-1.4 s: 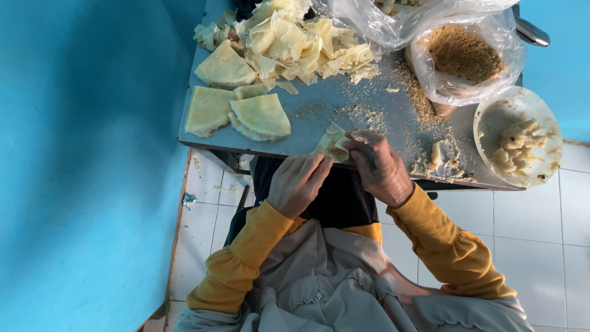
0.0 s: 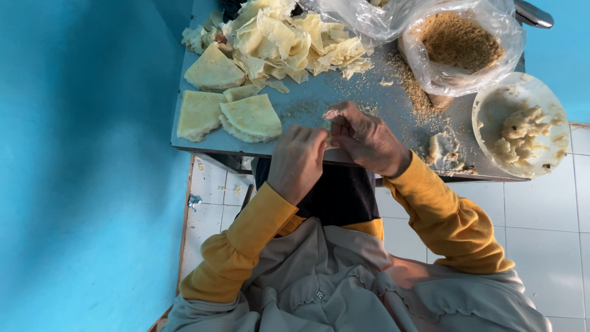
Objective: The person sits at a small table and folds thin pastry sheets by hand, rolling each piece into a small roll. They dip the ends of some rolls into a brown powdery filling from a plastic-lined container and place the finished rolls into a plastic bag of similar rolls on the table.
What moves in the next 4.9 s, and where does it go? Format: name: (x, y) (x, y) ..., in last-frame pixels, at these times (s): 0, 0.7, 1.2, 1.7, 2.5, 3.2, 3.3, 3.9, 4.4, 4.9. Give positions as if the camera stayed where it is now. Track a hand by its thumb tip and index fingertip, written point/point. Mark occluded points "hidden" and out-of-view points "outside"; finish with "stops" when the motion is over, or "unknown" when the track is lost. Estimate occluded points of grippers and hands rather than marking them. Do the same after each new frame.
thin triangular pastry sheet: (329, 138) (332, 139) (334, 136) (336, 139) (329, 123) hidden hidden hidden hidden hidden
thin triangular pastry sheet: hidden hidden hidden hidden hidden (253, 115) (251, 113) (324, 69) (348, 134) (343, 149)
left hand: (323, 145)/(323, 140) (326, 138)/(322, 133) (326, 141)/(324, 137) (323, 146)/(322, 137) (322, 141)/(298, 102) (260, 154)/(254, 132) (262, 156)/(254, 132) (274, 147)/(266, 123) (329, 164)/(329, 144) (328, 172)/(327, 155)
right hand: (332, 147)/(327, 119) (344, 136)/(336, 111) (343, 138)/(340, 111) (341, 144)/(339, 114) (354, 125)/(350, 87) (299, 121)/(293, 79) (271, 129)/(262, 88) (350, 61)/(348, 29) (386, 130)/(363, 113) (347, 160)/(335, 118)

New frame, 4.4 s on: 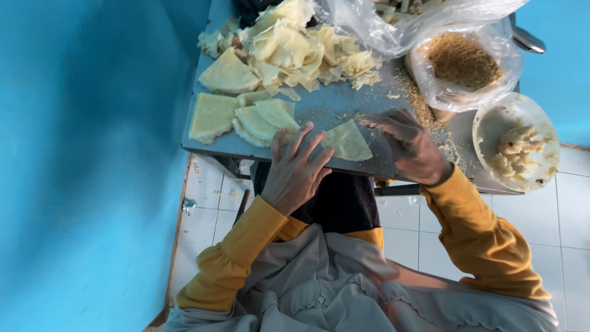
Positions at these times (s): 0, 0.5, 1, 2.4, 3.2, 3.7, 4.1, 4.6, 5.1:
thin triangular pastry sheet: (348, 142) (342, 156) (344, 146) (340, 136) (346, 139) (339, 135) (349, 134) (352, 131) (350, 128)
left hand: (328, 170)/(329, 150) (327, 177)/(327, 161) (328, 168)/(330, 152) (330, 161)/(335, 144) (328, 148)/(321, 137) (331, 148)/(321, 139) (337, 140)/(327, 135) (340, 154)/(346, 134) (346, 146)/(347, 135)
right hand: (382, 140)/(362, 124) (345, 166)/(335, 127) (446, 134)/(417, 123) (363, 148)/(346, 125) (434, 44)/(441, 36) (347, 147)/(341, 137) (372, 138)/(376, 130) (371, 137)/(375, 122) (380, 131)/(369, 117)

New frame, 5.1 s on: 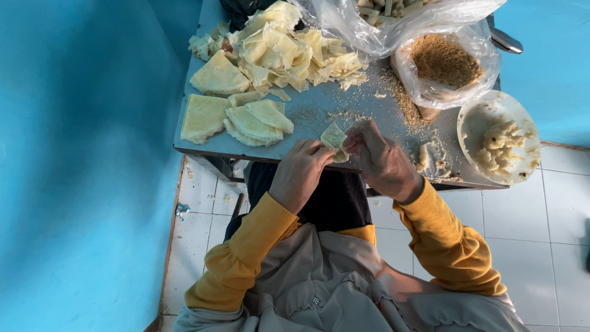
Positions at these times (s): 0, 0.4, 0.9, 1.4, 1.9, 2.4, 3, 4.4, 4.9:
thin triangular pastry sheet: (335, 143) (332, 139) (334, 141) (332, 137) (330, 138) (329, 123) hidden hidden hidden
thin triangular pastry sheet: (270, 114) (270, 114) (270, 114) (270, 114) (270, 114) (266, 113) (262, 112) (345, 142) (347, 137)
left hand: (331, 160)/(332, 150) (328, 149)/(328, 146) (326, 148)/(327, 143) (319, 148)/(321, 141) (320, 158)/(319, 142) (310, 129)/(296, 98) (259, 133)/(253, 123) (315, 164)/(320, 156) (321, 159)/(326, 153)
right hand: (363, 145)/(351, 133) (340, 147)/(341, 139) (342, 145)/(343, 135) (344, 145)/(343, 134) (342, 151)/(338, 132) (342, 136)/(338, 104) (280, 124)/(280, 89) (443, 174)/(425, 152) (384, 139)/(367, 132)

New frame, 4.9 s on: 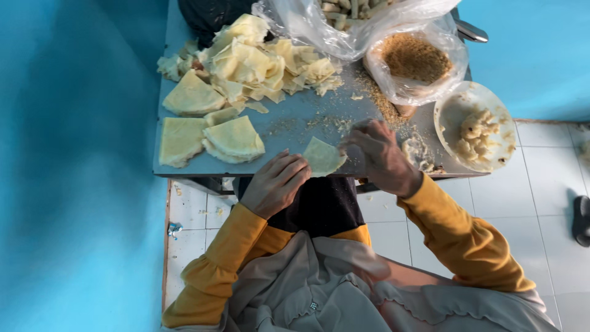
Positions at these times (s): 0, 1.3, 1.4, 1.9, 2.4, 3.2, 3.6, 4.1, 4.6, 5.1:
thin triangular pastry sheet: (323, 158) (322, 163) (320, 162) (317, 156) (318, 160) (314, 147) (318, 145) (321, 143) stops
left hand: (304, 176)/(307, 169) (303, 179)/(307, 172) (300, 179)/(305, 172) (300, 173)/(304, 163) (302, 177)/(303, 168) (306, 167)/(304, 161) (305, 160)/(302, 158) (314, 166)/(316, 150) (312, 151)/(314, 145) (315, 149)/(313, 145)
right hand: (364, 149)/(346, 145) (435, 199)/(416, 165) (434, 203)/(413, 172) (440, 100)/(433, 92) (385, 68)/(384, 51) (328, 167)/(321, 153) (344, 161)/(335, 151) (341, 155)/(336, 145) (327, 143)/(325, 114) (327, 143)/(324, 114)

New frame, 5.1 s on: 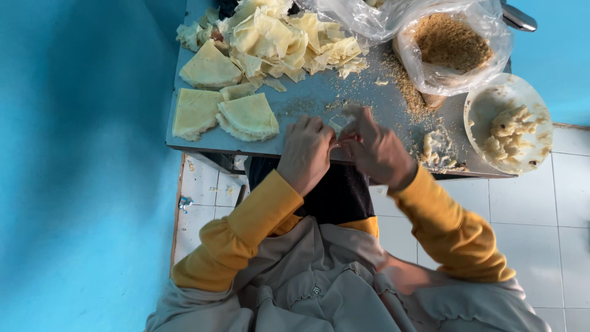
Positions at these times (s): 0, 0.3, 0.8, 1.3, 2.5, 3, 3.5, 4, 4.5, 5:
thin triangular pastry sheet: hidden hidden hidden hidden (243, 107) (251, 105) (269, 91) (337, 134) (339, 146) (343, 140)
left hand: (332, 145)/(330, 141) (334, 140)/(328, 133) (330, 140)/(330, 130) (326, 157)/(324, 140) (246, 140)/(247, 111) (244, 137)/(249, 125) (259, 130)/(263, 119) (323, 159)/(324, 143) (326, 165)/(328, 155) (330, 161)/(330, 152)
right hand: (345, 140)/(345, 110) (344, 135)/(345, 108) (345, 130)/(347, 104) (350, 145)/(345, 124) (266, 124)/(261, 85) (269, 114)/(263, 78) (289, 89)/(280, 58) (365, 148)/(353, 128) (356, 148)/(336, 120) (361, 141)/(346, 114)

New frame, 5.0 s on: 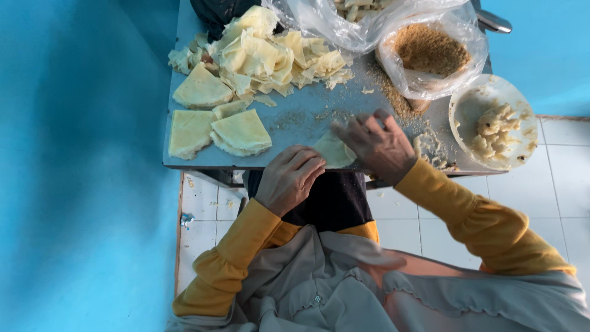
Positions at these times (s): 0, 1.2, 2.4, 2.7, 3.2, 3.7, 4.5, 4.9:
thin triangular pastry sheet: (334, 150) (332, 153) (332, 144) (335, 146) (331, 144) (331, 143) (328, 139) (329, 139)
left hand: (322, 172)/(321, 163) (314, 159)/(303, 151) (324, 170)/(326, 150) (322, 167)/(325, 150) (321, 163)/(324, 148) (323, 164)/(325, 150) (321, 162)/(324, 150) (323, 140)/(319, 137)
right hand: (351, 150)/(334, 126) (402, 61)/(413, 51) (359, 156)/(347, 143) (358, 158)/(356, 136) (358, 158)/(346, 139) (355, 154)/(347, 133) (340, 151)/(338, 122) (340, 137)/(335, 103)

